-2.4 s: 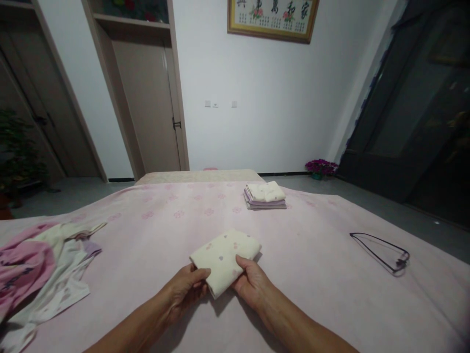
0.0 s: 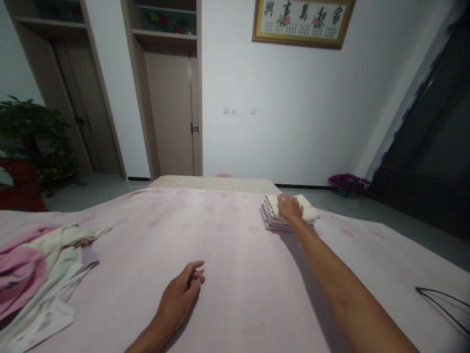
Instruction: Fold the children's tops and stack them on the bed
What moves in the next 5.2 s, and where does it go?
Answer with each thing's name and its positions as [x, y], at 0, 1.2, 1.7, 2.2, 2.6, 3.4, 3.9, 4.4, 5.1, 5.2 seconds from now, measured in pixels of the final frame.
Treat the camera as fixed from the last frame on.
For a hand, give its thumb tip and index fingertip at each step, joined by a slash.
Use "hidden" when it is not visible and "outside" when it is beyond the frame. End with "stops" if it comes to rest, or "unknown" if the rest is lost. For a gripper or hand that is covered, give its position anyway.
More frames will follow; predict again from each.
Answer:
pink shirt with cream sleeves: [22, 267] outside [100, 282] [190, 292] [195, 296] [196, 311] [210, 313] [211, 313] [203, 314] [206, 314]
left hand: [198, 278]/[204, 266] [4, 281]/outside [109, 241]/[116, 230] [176, 290]/[180, 272] [192, 318]/[198, 306] outside outside/[208, 344] [175, 284]/[178, 283] [163, 289]/[169, 285] [177, 325]/[184, 327]
right hand: [281, 195]/[279, 194] [242, 290]/[237, 273] [245, 290]/[240, 273] [256, 276]/[249, 269] [251, 281]/[245, 277] [242, 306]/[233, 298] [261, 275]/[260, 278] [255, 277]/[250, 262] [262, 281]/[252, 271] [267, 270]/[259, 258]

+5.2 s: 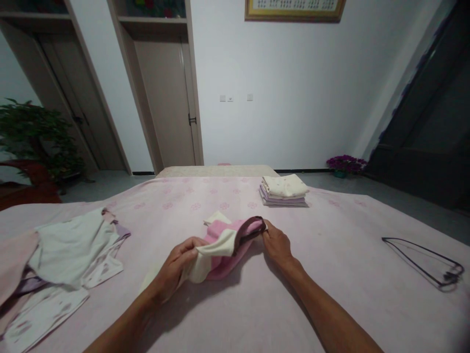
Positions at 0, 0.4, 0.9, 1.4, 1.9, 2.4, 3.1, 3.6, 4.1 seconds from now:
pink shirt with cream sleeves: [219, 252] [227, 276] [230, 279] [219, 275] [217, 257] [217, 247] [224, 260] [228, 268] [229, 263]
left hand: [202, 251]/[206, 256] [224, 250]/[226, 230] [210, 280]/[221, 262] [195, 237]/[194, 235] [193, 225]/[188, 230] [180, 209]/[179, 217] unknown
right hand: [263, 229]/[257, 222] [243, 239]/[236, 227] [257, 270]/[252, 266] [260, 255]/[253, 255] [248, 258]/[244, 230] [254, 223]/[251, 227] unknown

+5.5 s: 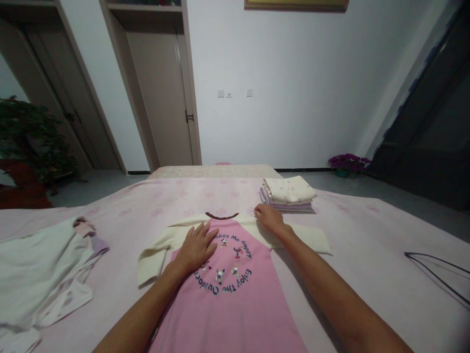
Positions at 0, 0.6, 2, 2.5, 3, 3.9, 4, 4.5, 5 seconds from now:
pink shirt with cream sleeves: [225, 280] [225, 282] [196, 305] [233, 308] [242, 303] [228, 281] [228, 282] [231, 283] [231, 284]
left hand: [215, 244]/[218, 230] [212, 241]/[215, 234] [177, 223]/[189, 221] [184, 256]/[183, 254] unknown
right hand: [257, 213]/[256, 213] [250, 219]/[250, 221] [234, 212]/[227, 212] [304, 199]/[291, 193] [311, 190]/[307, 198] [243, 227]/[241, 215] [237, 236]/[237, 222] [295, 244]/[291, 231] [300, 250]/[304, 254]

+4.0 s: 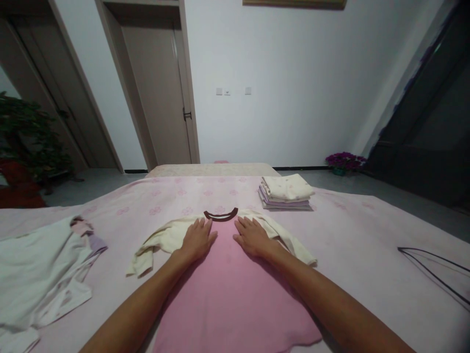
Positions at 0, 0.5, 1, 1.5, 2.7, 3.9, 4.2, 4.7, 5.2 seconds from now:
pink shirt with cream sleeves: [228, 278] [230, 280] [230, 281] [231, 279] [231, 278] [229, 281] [228, 286] stops
right hand: [236, 234]/[236, 219] [294, 241]/[290, 228] [298, 247]/[302, 251] [312, 214]/[309, 210] [256, 209]/[255, 207] [289, 292]/[285, 268] [299, 312]/[290, 282] [296, 342]/[292, 341] outside

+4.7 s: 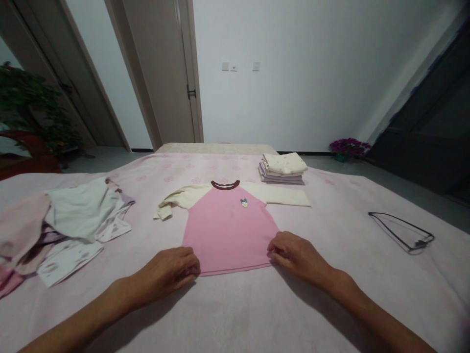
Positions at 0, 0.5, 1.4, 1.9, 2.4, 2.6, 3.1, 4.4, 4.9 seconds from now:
left hand: [189, 275]/[194, 275] [197, 269]/[197, 271] [200, 278]/[197, 276] [161, 205]/[159, 207] [154, 193]/[152, 198] [149, 193]/[147, 197] [152, 195]/[153, 192] [189, 196]/[189, 190] [165, 198]/[164, 192]
right hand: [275, 252]/[272, 253] [267, 259]/[264, 262] [252, 262]/[252, 267] [214, 218]/[211, 212] [214, 221]/[210, 214] stops

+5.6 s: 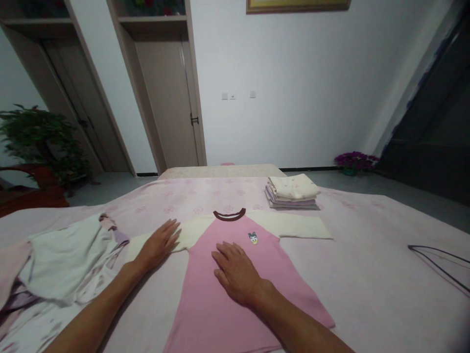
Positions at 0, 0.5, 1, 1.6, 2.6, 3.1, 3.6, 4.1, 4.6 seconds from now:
left hand: [175, 237]/[180, 226] [206, 226]/[206, 223] [222, 222]/[213, 213] [224, 228]/[221, 219] outside/[221, 352] outside outside outside outside
right hand: [216, 271]/[212, 255] [224, 249]/[220, 244] [249, 210]/[251, 210] [240, 229]/[243, 218] [261, 300]/[258, 298] outside/[260, 350] [270, 349]/outside outside outside

